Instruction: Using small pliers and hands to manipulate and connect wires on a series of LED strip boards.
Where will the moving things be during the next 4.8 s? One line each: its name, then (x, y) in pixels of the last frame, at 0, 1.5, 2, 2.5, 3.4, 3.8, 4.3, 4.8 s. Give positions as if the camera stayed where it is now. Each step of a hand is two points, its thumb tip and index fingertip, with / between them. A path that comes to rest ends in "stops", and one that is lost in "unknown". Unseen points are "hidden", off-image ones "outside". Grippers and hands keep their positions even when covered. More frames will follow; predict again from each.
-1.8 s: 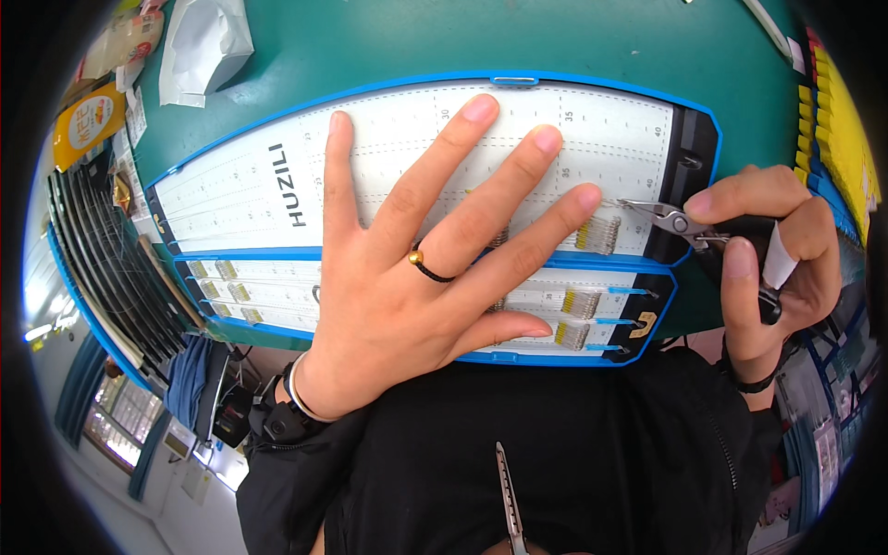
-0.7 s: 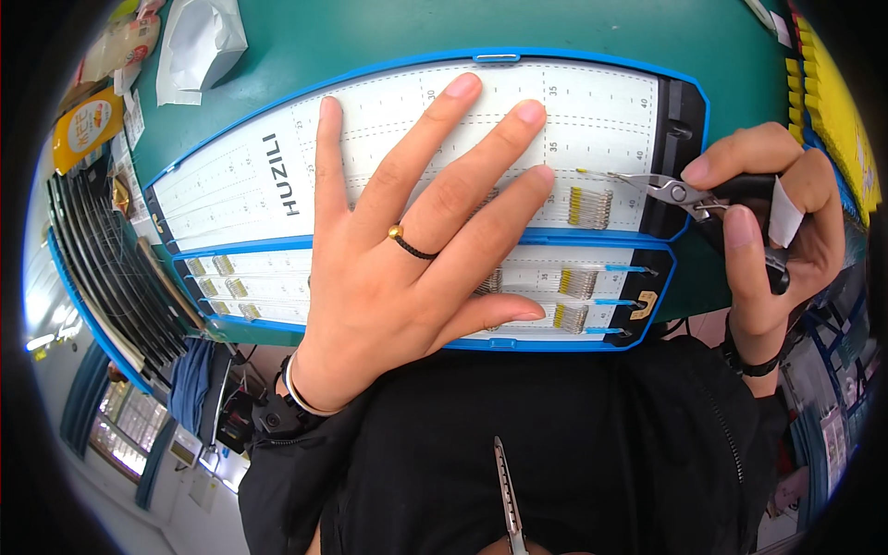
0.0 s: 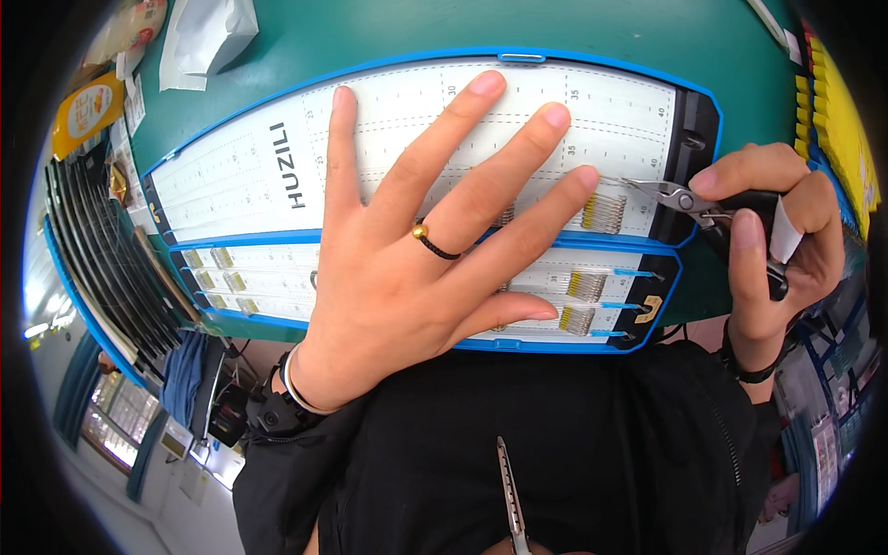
small black-handled pliers: (710, 211) hidden hidden hidden hidden (718, 505) (405, 238) (371, 277)
fishing line rig with yellow-wrapped hooks: hidden hidden hidden hidden hidden hidden (213, 154) (171, 219)
left hand: (560, 321)/(555, 185) (452, 255)/(407, 127) (436, 244)/(398, 125) (341, 274)/(268, 157) outside/(565, 544) (128, 298)/(140, 281) (158, 223)/(148, 214) (156, 213)/(146, 204)

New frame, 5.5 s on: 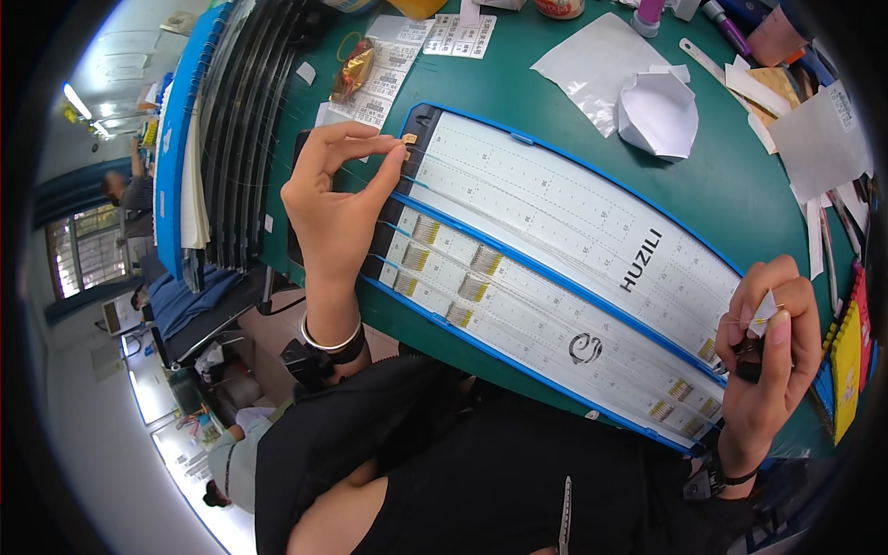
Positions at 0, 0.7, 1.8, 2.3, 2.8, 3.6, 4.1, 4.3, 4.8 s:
small black-handled pliers: (748, 361) (779, 388) (780, 396) (769, 334) (769, 333) (761, 337) (757, 335) (756, 335) (788, 312)
fishing line rig with yellow-wrapped hooks: (766, 318) hidden (725, 329) (726, 300) (728, 300) (720, 305) stops
left hand: (395, 152)/(374, 130) (482, 202)/(469, 180) (700, 317)/(744, 265) (697, 297)/(726, 243) (683, 329)/(728, 267) (667, 381)/(676, 308) (666, 370)/(669, 293) (662, 363)/(672, 292) (674, 335)/(705, 279)
right hand: (784, 312)/(758, 327) (763, 329)/(769, 327) (830, 389)/(806, 371) (754, 357)/(790, 341) (768, 357)/(790, 345) (774, 341)/(786, 353) (765, 339)/(785, 351) (765, 337)/(784, 351) (793, 318)/(806, 331)

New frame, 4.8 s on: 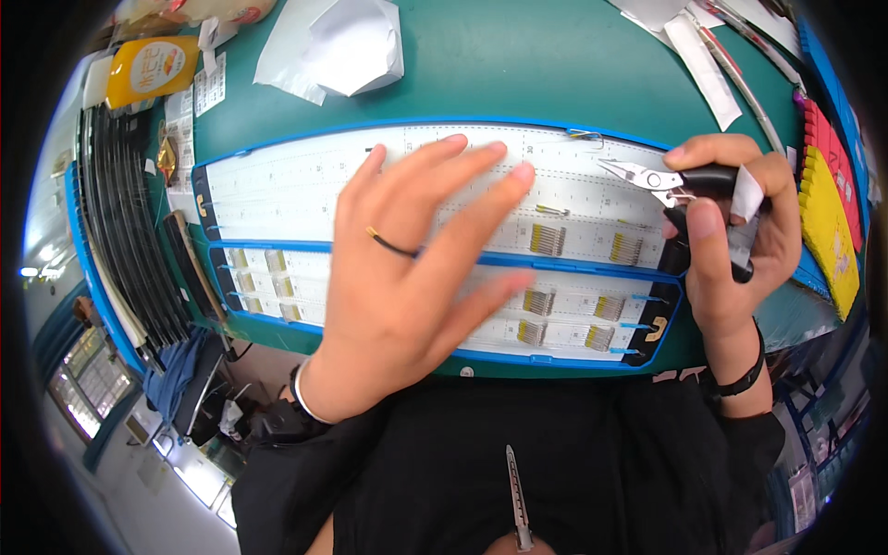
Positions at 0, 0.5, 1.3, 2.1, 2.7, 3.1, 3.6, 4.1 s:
small black-handled pliers: (688, 190) (694, 187) (698, 195) (714, 245) (714, 253) (707, 248) (710, 253) (719, 251)
fishing line rig with yellow-wrapped hooks: (552, 210) (552, 210) (553, 210) (543, 207) (535, 222) stops
left hand: (505, 269)/(513, 190) (542, 126)/(546, 118) (540, 168)/(536, 158) (568, 347)/(592, 221) (579, 355)/(575, 234) (576, 355)/(577, 232) unknown
right hand: (696, 198)/(734, 210) (703, 185)/(733, 193) (718, 182)/(733, 191) (712, 243)/(748, 256) (729, 252)/(753, 267) (718, 253)/(750, 266) stops

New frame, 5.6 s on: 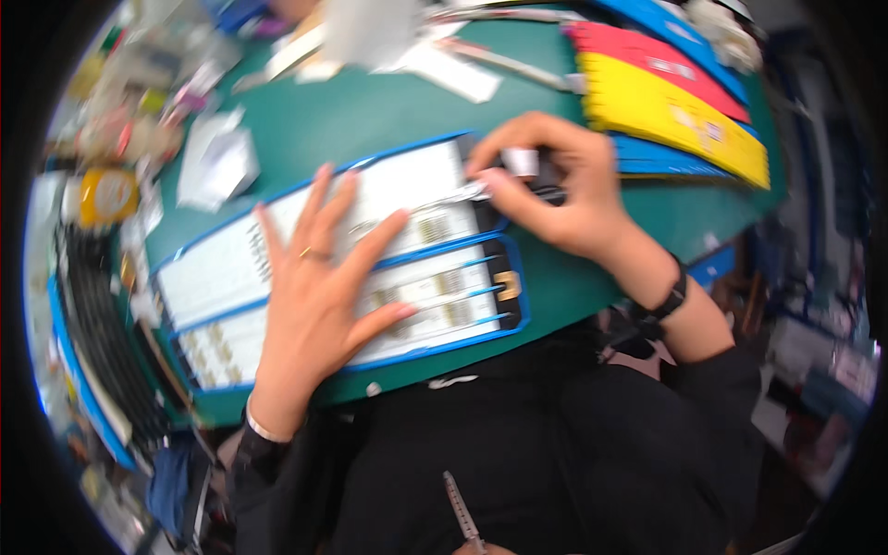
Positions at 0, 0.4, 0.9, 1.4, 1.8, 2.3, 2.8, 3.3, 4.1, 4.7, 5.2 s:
small black-handled pliers: (527, 187) (749, 177) (769, 218) (795, 315) (782, 498) (819, 187) (336, 273) (335, 261) (340, 275) (326, 293) (328, 290)
fishing line rig with yellow-wrapped hooks: hidden hidden hidden hidden (806, 452) (453, 310) (286, 224) (282, 230) (293, 250) (298, 272) (298, 263)
left hand: (413, 306)/(397, 218) (414, 307)/(395, 220) (404, 300)/(390, 216) (401, 297)/(391, 214) (529, 484)/(498, 209) (253, 411)/(282, 398) (154, 322)/(152, 314) (165, 316)/(149, 289) (166, 284)/(160, 271) (161, 305)/(155, 296) (162, 303)/(140, 293)
right hand: (493, 181)/(520, 174) (737, 155)/(744, 149) (739, 166)/(744, 173) (745, 155)/(742, 160) unknown

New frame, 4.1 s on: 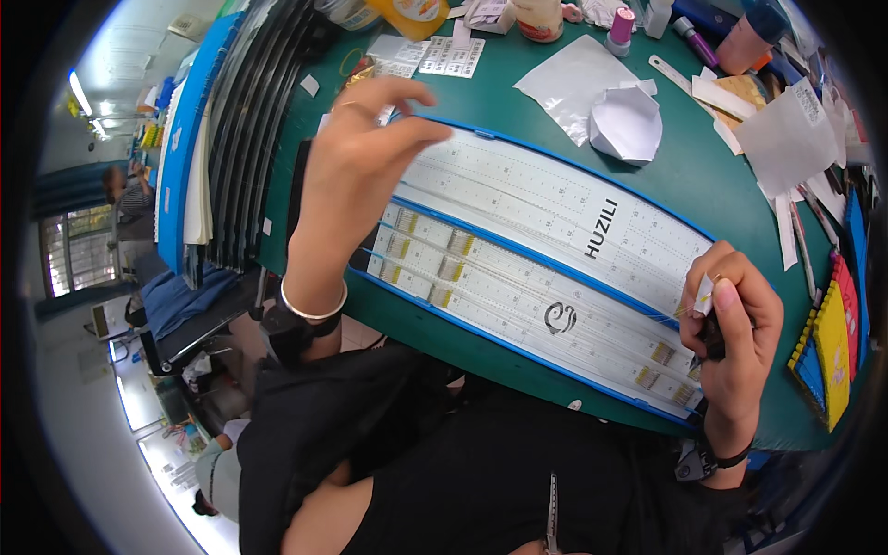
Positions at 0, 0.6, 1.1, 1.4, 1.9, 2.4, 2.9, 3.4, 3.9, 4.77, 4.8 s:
small black-handled pliers: (712, 340) (693, 343) (699, 343) (695, 343) (742, 339) (800, 336) (777, 305) (745, 301) (746, 302) (735, 310) (734, 310)
fishing line rig with yellow-wrapped hooks: (705, 296) (683, 307) (691, 302) (688, 302) (713, 288) (689, 272) (672, 279) (694, 274) (698, 274) (691, 284) (691, 284)
left hand: (425, 139)/(435, 122) (380, 148)/(378, 134) (381, 147)/(360, 116) (384, 152)/(364, 122) (491, 208)/(493, 174) (666, 268)/(687, 243) (661, 267)/(659, 253) (666, 266)/(651, 262) (656, 298)/(688, 268) (645, 353)/(655, 287) (644, 353)/(655, 287)
right hand: (724, 276)/(704, 307) (691, 303)/(685, 325) (702, 294)/(691, 317) (699, 295)/(687, 317) (716, 294)/(721, 299) (779, 306)/(812, 280) (764, 297)/(798, 288) (728, 316)/(768, 300) (749, 306)/(770, 313) (750, 310)/(767, 325) (748, 310)/(766, 325)

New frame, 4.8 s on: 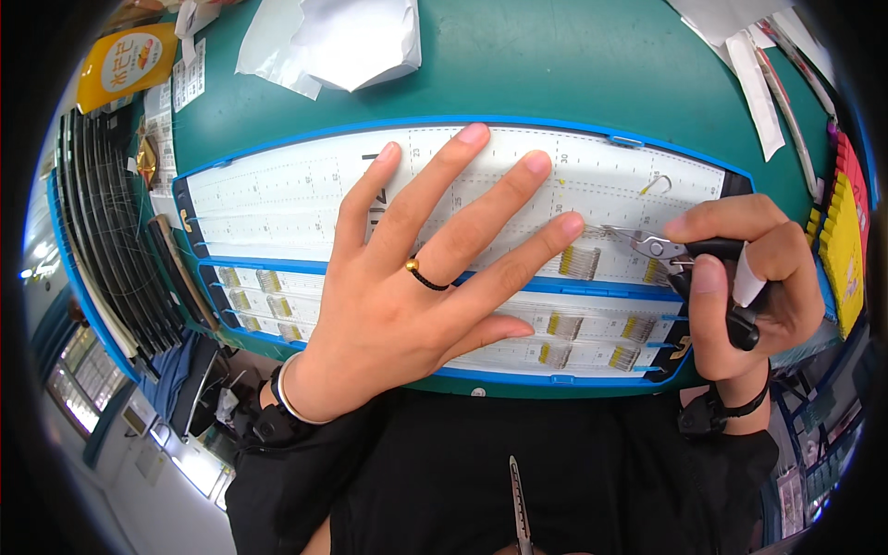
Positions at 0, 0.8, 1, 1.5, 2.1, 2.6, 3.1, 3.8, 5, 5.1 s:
small black-handled pliers: (683, 257) (742, 219) (746, 203) (743, 204) (687, 251) (694, 254) (687, 254) (787, 281) (749, 245) (746, 249)
left hand: (537, 338)/(544, 229) (656, 387)/(735, 367) (666, 396)/(723, 378) (645, 403)/(686, 378) (485, 288)/(547, 218) (487, 286)/(549, 223) (490, 288)/(547, 225) (615, 184)/(619, 170) (615, 282)/(680, 208) (586, 321)/(654, 226)
right hand: (711, 256)/(745, 285) (740, 201)/(766, 209) (747, 185)/(771, 202) (743, 188)/(773, 212) (692, 249)/(739, 267) (705, 257)/(747, 271) (691, 251)/(739, 270) (813, 288)/(827, 295) (753, 239)/(778, 247) (747, 241)/(776, 253)

